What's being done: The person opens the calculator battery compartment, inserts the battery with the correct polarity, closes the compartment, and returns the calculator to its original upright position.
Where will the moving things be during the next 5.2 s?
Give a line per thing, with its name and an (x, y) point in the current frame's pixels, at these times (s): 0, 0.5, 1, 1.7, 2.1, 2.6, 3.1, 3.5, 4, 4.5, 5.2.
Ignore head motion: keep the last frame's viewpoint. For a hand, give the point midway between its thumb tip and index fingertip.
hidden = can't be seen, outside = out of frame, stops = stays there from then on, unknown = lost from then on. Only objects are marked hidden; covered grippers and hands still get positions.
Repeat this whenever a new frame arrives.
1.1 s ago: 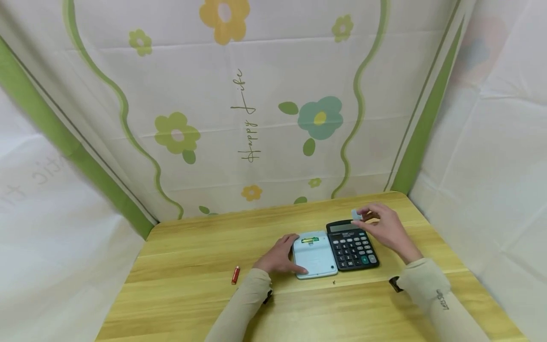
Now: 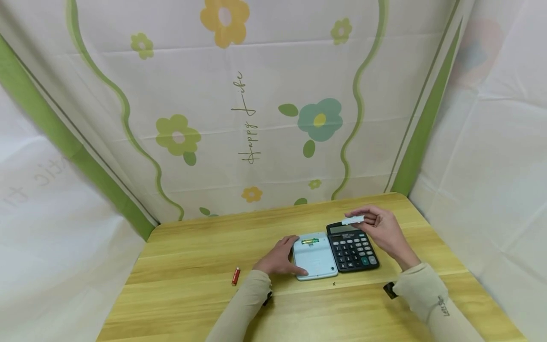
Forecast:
light blue battery cover: (353, 220) (345, 224) (341, 223) (309, 236) (308, 237) (307, 239) stops
right hand: (353, 220) (350, 227) (344, 223) (313, 239) (310, 242) (307, 246) (308, 247) (309, 247) (310, 247) (310, 249) (313, 251)

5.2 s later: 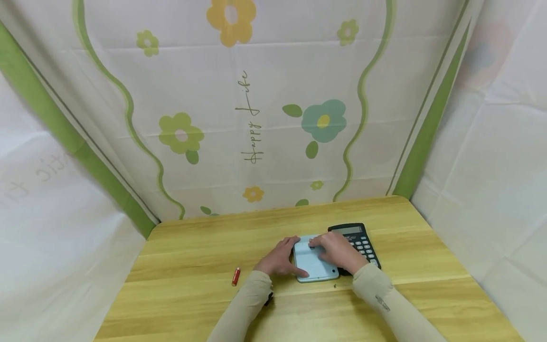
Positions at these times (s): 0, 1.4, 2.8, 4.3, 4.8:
light blue calculator: (315, 258) (311, 256) (311, 251) stops
left hand: (304, 258) (298, 247) (304, 244) (307, 260) (306, 259)
right hand: (314, 253) (313, 250) (309, 231) (320, 232) (325, 232)

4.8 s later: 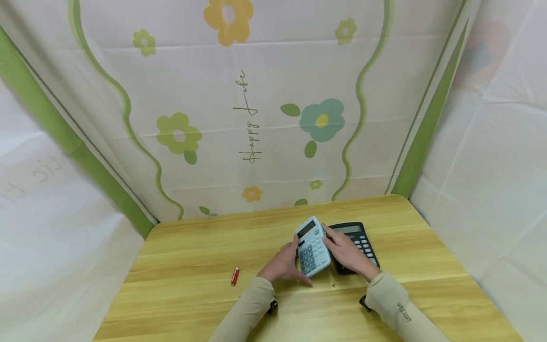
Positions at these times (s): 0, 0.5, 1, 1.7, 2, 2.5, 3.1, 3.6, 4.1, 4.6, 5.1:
black calculator: (355, 246) (355, 246) (355, 246) (355, 246) (355, 246) (355, 246) (355, 246) (353, 247) (358, 251) (369, 268) (369, 297)
left hand: (304, 259) (303, 256) (302, 257) (302, 257) (302, 257) (302, 256) (302, 257) (316, 260) (333, 276) (329, 287) (326, 303)
right hand: (324, 232) (328, 235) (329, 240) (330, 242) (329, 242) (324, 247) (336, 230) (365, 226) (370, 237) (394, 263) (398, 306)

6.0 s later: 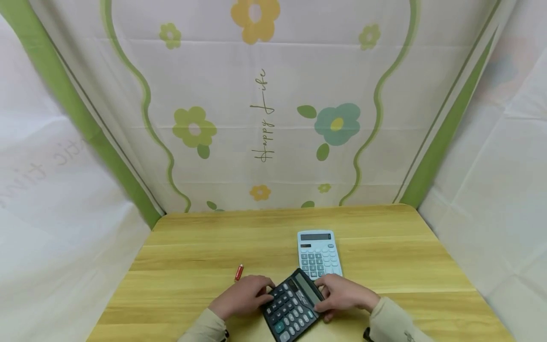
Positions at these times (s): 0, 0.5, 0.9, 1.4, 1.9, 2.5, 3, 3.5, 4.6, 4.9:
black calculator: (292, 306) (276, 298) (273, 290) (272, 275) (271, 271) (272, 269) (273, 269) (272, 269) (277, 268) (278, 266)
left hand: (275, 298) (265, 280) (260, 275) (255, 264) (256, 255) (262, 249) (264, 248) (265, 247) (270, 246) (270, 247)
right hand: (312, 308) (291, 280) (288, 271) (286, 263) (282, 273) (278, 278) (277, 278) (274, 279) (273, 264) (276, 260)

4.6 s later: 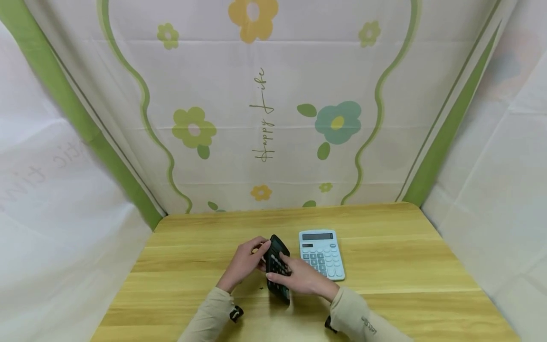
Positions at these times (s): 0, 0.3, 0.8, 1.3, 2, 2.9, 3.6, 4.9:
black calculator: (278, 269) (279, 267) (278, 264) (279, 263) stops
left hand: (272, 247) (272, 248) (277, 266) stops
right hand: (274, 265) (277, 261) (278, 256) (281, 254) (288, 247) (292, 251) (293, 260) (291, 258)

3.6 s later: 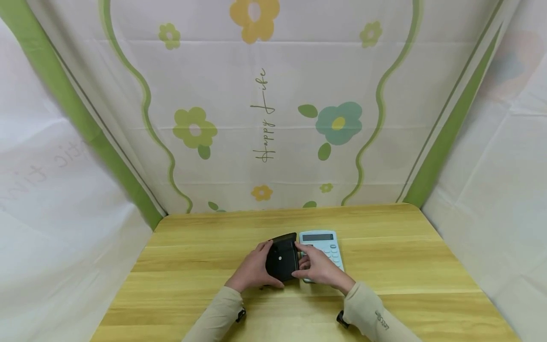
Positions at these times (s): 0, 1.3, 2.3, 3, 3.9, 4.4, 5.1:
right hand: (293, 260) (292, 258) (282, 250) (278, 253) (278, 252) (279, 254) (273, 251)

